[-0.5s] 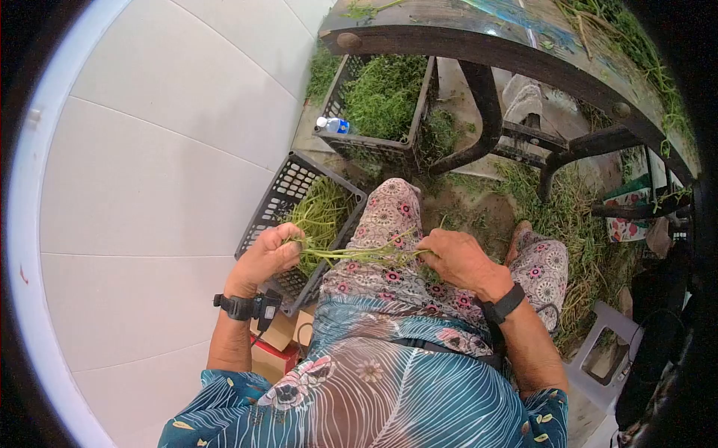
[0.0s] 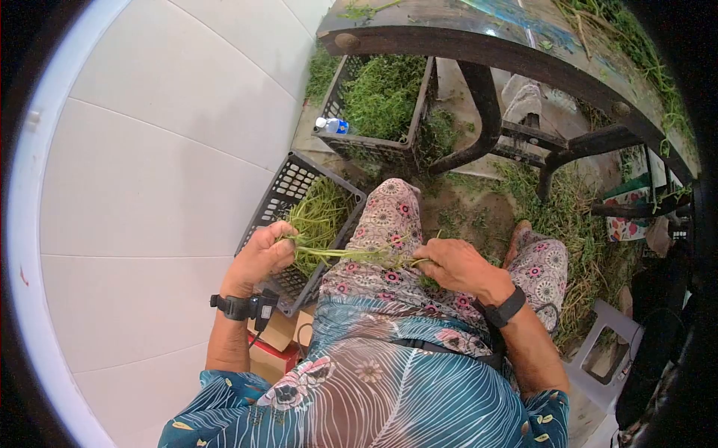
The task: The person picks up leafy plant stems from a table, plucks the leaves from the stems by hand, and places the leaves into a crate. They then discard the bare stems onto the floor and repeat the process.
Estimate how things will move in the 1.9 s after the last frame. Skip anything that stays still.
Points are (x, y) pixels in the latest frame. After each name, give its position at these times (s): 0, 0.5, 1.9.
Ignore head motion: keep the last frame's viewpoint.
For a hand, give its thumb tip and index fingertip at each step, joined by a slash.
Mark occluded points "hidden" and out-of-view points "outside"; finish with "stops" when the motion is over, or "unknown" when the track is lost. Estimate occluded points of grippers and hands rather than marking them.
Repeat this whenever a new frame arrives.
bunch of green plant stems: (350, 255) (368, 237) (390, 229)
clump of green leaves: (430, 281) (440, 249) (447, 265)
left hand: (293, 243)/(298, 239) (317, 246)/(321, 243) (366, 234)/(364, 232)
right hand: (427, 266)/(419, 256) (447, 214)/(446, 223) (444, 227)/(441, 220)

